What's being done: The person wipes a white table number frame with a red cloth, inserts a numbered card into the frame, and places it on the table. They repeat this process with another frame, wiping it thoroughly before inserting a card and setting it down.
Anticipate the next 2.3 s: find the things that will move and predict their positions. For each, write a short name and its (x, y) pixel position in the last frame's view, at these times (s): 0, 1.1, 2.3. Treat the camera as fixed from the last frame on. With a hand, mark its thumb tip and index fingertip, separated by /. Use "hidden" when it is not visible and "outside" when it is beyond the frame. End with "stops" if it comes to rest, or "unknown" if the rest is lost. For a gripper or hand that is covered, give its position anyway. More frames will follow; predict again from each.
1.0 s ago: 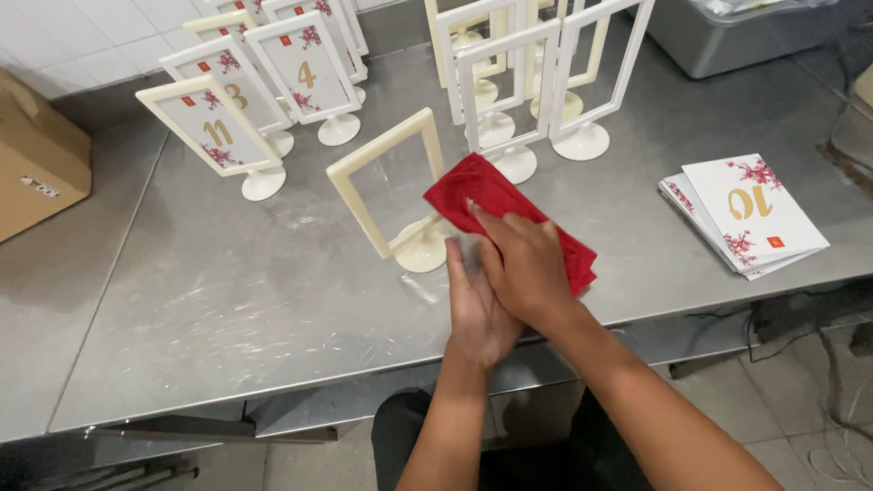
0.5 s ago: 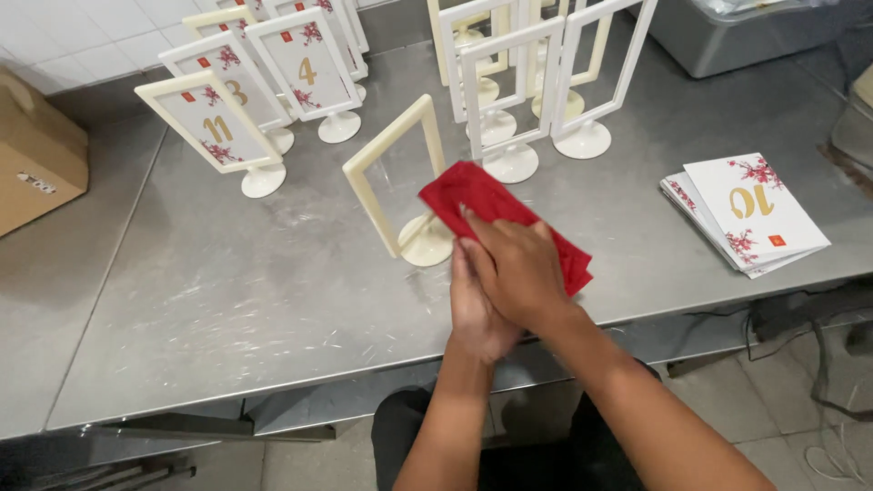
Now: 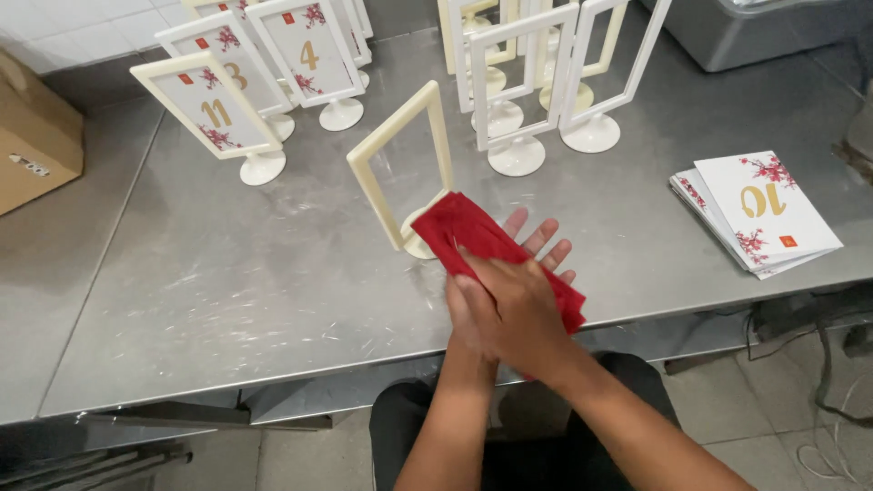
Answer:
red cloth: (494, 262) (498, 261) (527, 253)
clear plastic sheet: (502, 273) (505, 279) (520, 280)
left hand: (453, 234)/(511, 214) (454, 259)/(528, 226) (471, 246)/(539, 230)
right hand: (459, 281)/(455, 251) (463, 280)/(459, 247) (499, 267)/(489, 239)

